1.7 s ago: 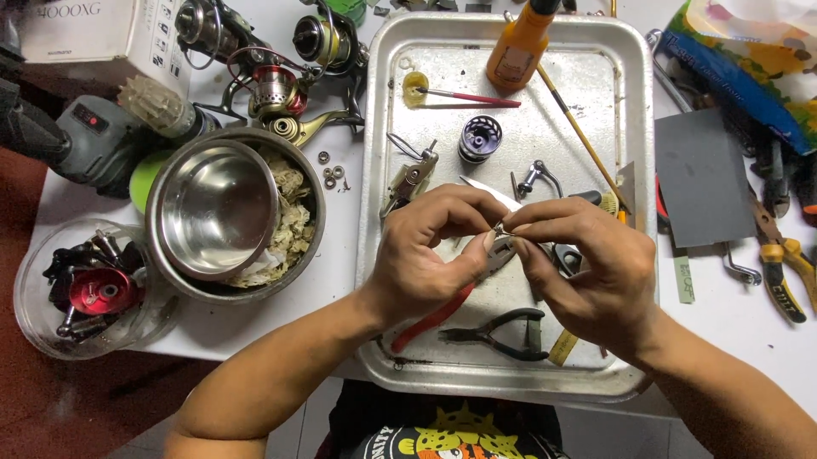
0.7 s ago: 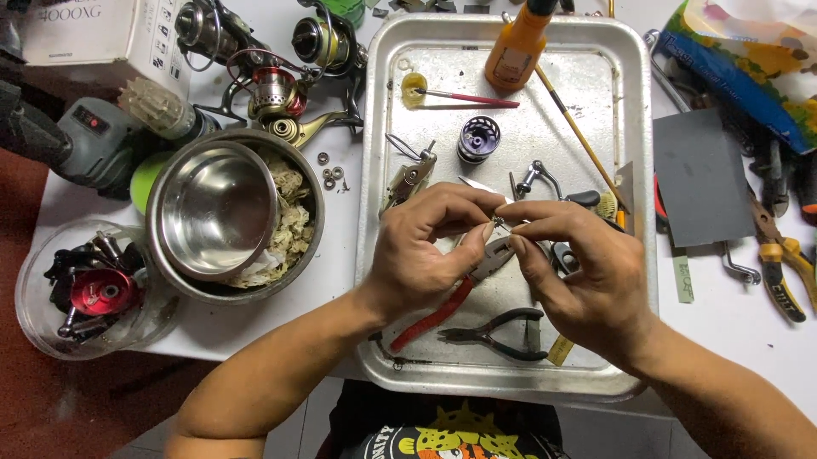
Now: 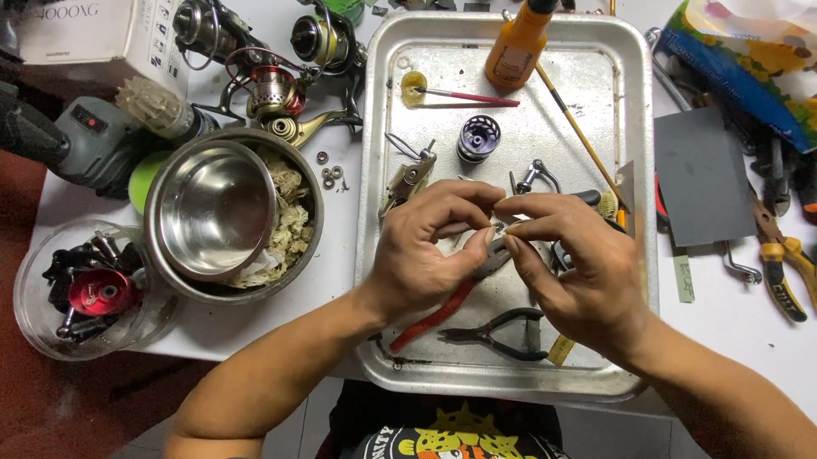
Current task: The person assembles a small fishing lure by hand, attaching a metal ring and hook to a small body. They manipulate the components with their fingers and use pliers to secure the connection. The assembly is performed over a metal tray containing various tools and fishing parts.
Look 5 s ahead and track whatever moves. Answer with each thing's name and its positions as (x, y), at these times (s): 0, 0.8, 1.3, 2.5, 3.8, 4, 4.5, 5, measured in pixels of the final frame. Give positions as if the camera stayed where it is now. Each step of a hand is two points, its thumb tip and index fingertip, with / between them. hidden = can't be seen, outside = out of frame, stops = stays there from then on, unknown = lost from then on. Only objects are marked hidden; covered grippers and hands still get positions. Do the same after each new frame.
right hand: (506, 240)/(510, 235) (508, 242)/(515, 231) (507, 243)/(513, 233) (513, 235)/(510, 223) (511, 232)/(512, 220) (514, 235)/(517, 227) stops

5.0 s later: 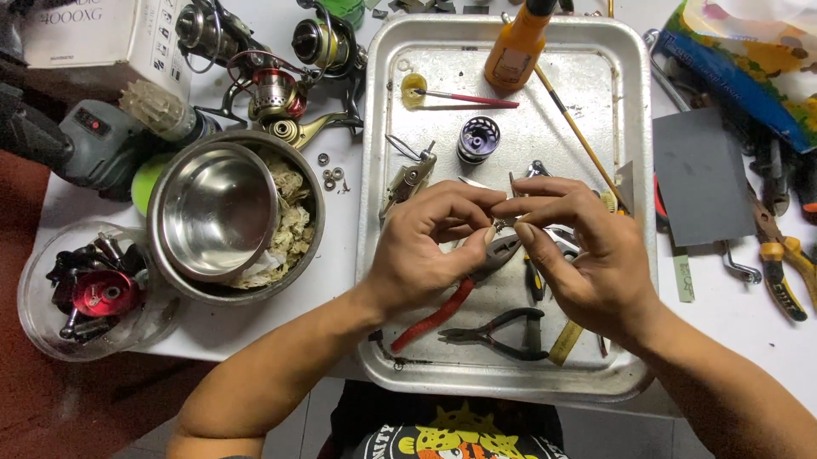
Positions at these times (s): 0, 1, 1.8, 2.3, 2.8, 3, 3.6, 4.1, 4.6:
thin bent metal wire: (511, 221) (517, 221) (513, 230) (510, 227) (510, 227) (510, 225) (511, 227) (514, 231) (519, 239)
left hand: (494, 235)/(491, 229) (501, 240)/(505, 203) (505, 243)/(507, 216) (507, 245)/(503, 212) (504, 238)/(499, 211) (507, 244)/(504, 214) (505, 241)/(504, 211) (507, 243)/(500, 217) (493, 228)/(499, 214)
right hand: (517, 230)/(520, 222) (541, 226)/(538, 227) (533, 233)/(531, 231) (527, 236)/(529, 234) (533, 230)/(535, 234) (527, 231)/(529, 233) (535, 229)/(538, 232) (529, 238)/(524, 227) (514, 261)/(517, 227)

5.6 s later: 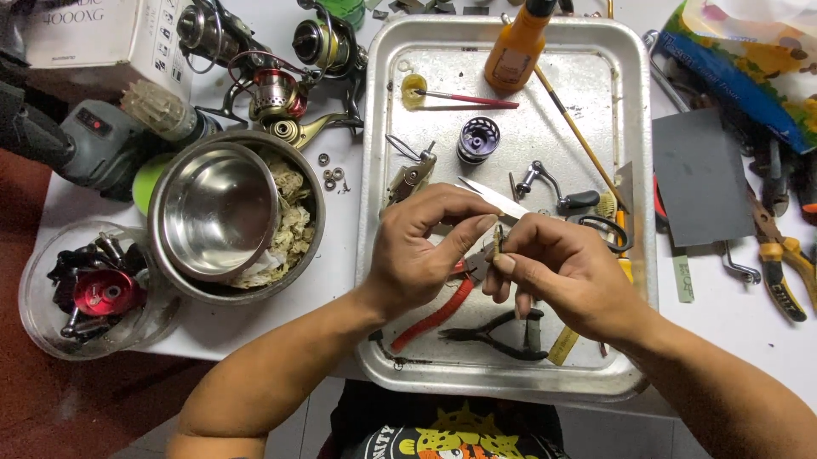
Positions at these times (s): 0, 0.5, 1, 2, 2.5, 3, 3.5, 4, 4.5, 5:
small metal ring-shaped part: (499, 235) (516, 243) (520, 266) (508, 238) (510, 247) (510, 251) (516, 257) (512, 255) (513, 264) (513, 274)
thin bent metal wire: (499, 247) (523, 258) (519, 279) (506, 258) (501, 254) (528, 257) (535, 262) (531, 262) (533, 266) (530, 281)
left hand: (485, 222)/(493, 218) (506, 260)/(515, 224) (514, 277)/(522, 254) (502, 253)/(502, 235) (503, 260)/(509, 237) (501, 254)/(512, 241) (505, 263)/(507, 249) (503, 263)/(502, 251) (506, 269)/(508, 263) (501, 280)/(506, 275)
right hand: (498, 261)/(504, 273) (517, 266)/(517, 277) (518, 277)/(522, 296) (532, 257)/(520, 209) (518, 254)/(514, 250) (527, 253)/(522, 251) (522, 261)/(520, 259) (536, 264)/(521, 260) (535, 266)/(524, 268) (531, 264)/(524, 270)

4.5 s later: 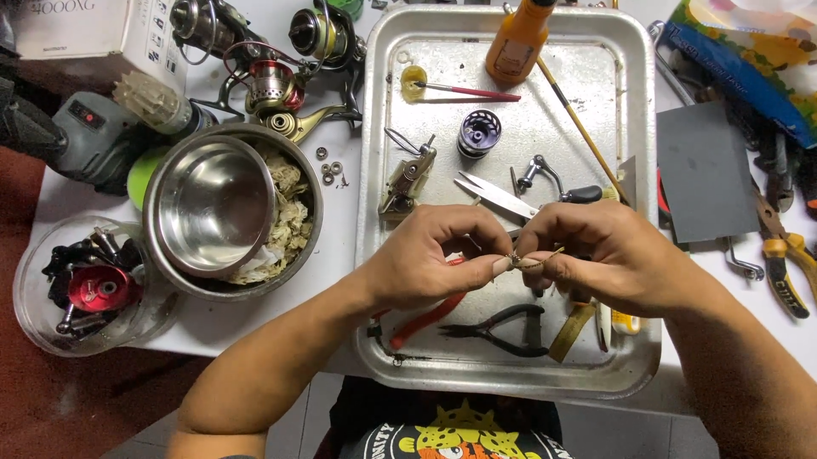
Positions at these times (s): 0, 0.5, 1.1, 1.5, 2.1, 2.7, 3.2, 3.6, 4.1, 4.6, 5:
small metal ring-shaped part: (514, 260) (515, 270) (505, 263) (510, 243) (516, 238) (517, 237) (515, 237) (508, 232) (503, 223) (505, 225) (490, 217)
thin bent metal wire: (535, 263) (531, 278) (574, 193) (548, 209) (538, 208) (537, 208) (538, 208) (538, 199) stops
left hand: (508, 265)/(509, 260) (503, 277)/(507, 271) (498, 269)/(504, 263) (500, 248)/(505, 240) (503, 251)/(508, 242) (502, 249)/(506, 243) (502, 252)/(506, 246) (497, 235)/(503, 236) (491, 227)/(498, 227) (491, 227)/(497, 229) (477, 221)/(483, 216)
right hand: (537, 263)/(525, 265) (533, 261)/(526, 266) (589, 190)/(584, 193) (565, 220)/(583, 221) (561, 217)/(581, 226) (562, 220)/(581, 234) (561, 215)/(583, 232) (563, 209)/(579, 228) (561, 210)/(576, 226) (562, 210)/(576, 229) (557, 208)/(577, 220)

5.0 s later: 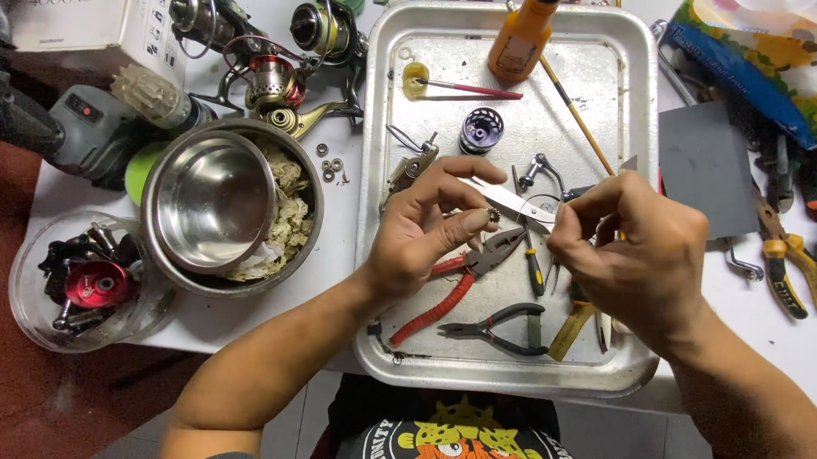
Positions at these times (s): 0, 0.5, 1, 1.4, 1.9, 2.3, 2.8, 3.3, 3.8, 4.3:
small metal ring-shaped part: (493, 215) (509, 254) (514, 260) (505, 241) (508, 245) (514, 244) (507, 234) (510, 233) stops
thin bent metal wire: (540, 195) (539, 210) (523, 242) (528, 233) (528, 238) (523, 238) (525, 220) (529, 216) (517, 240) (521, 233)
left hand: (480, 220)/(486, 215) (500, 255)/(503, 255) (507, 259)/(508, 259) (490, 241)/(496, 239) (494, 245)/(496, 245) (500, 245)/(501, 246) (495, 239)/(483, 244) (498, 236)/(496, 239) (508, 241)/(497, 247) (509, 245)/(508, 239)
right hand: (560, 208)/(580, 219) (552, 229)/(562, 229) (524, 246)/(521, 239) (545, 234)/(545, 236) (548, 241)/(547, 243) (534, 238)/(528, 241) (538, 212)/(532, 217) (548, 204)/(542, 212) (521, 244)/(520, 245) (524, 236)/(529, 241)

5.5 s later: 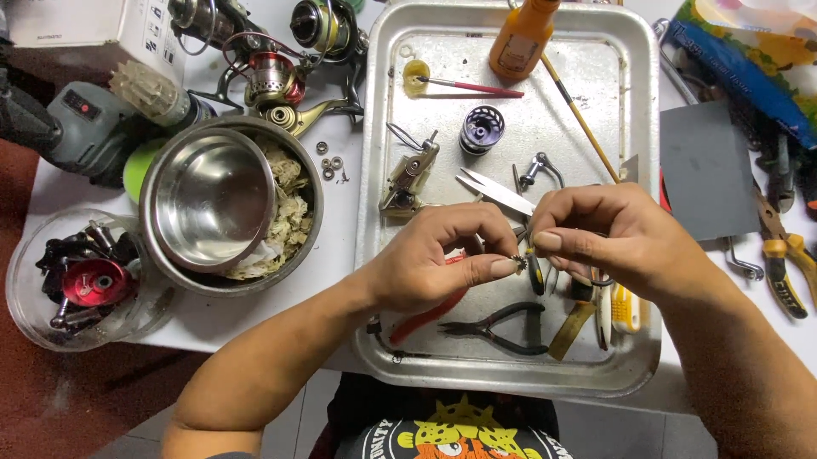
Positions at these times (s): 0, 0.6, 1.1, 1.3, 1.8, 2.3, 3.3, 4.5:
small metal ring-shaped part: (521, 261) (515, 260) (506, 251) (507, 253) (507, 256) (512, 250) (513, 259) (508, 260)
thin bent metal wire: (529, 246) (529, 237) (522, 238) (521, 239) (519, 242) (517, 242) (520, 238) (510, 273)
left hand: (511, 266)/(511, 263) (507, 264)/(509, 261) (498, 252)/(504, 248) (499, 255)/(505, 253) (499, 260)/(506, 258) (498, 254)/(502, 251) (501, 267)/(501, 267) (499, 268)/(504, 265)
right hand: (539, 241)/(541, 254) (549, 232)/(543, 236) (545, 237)/(534, 238) (541, 239)/(532, 239) (532, 248)/(529, 246) (525, 247)/(514, 238) (540, 239)/(531, 228) (533, 251)/(514, 232)

